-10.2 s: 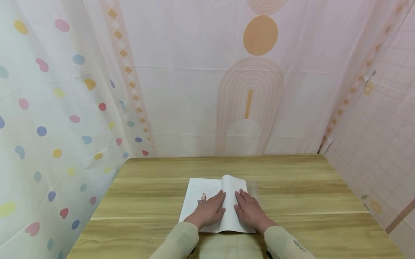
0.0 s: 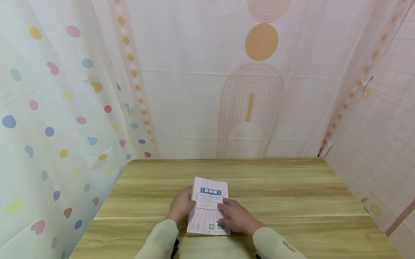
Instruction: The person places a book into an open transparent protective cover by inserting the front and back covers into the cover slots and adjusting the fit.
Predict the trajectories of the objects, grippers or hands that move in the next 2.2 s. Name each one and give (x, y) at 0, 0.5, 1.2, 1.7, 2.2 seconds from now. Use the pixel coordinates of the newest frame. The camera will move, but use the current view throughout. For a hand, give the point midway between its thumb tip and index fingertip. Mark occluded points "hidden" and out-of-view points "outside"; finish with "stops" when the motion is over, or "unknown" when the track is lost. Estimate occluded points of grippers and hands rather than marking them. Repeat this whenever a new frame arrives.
left hand: (184, 192) (184, 195) (185, 202) (190, 203) (195, 205)

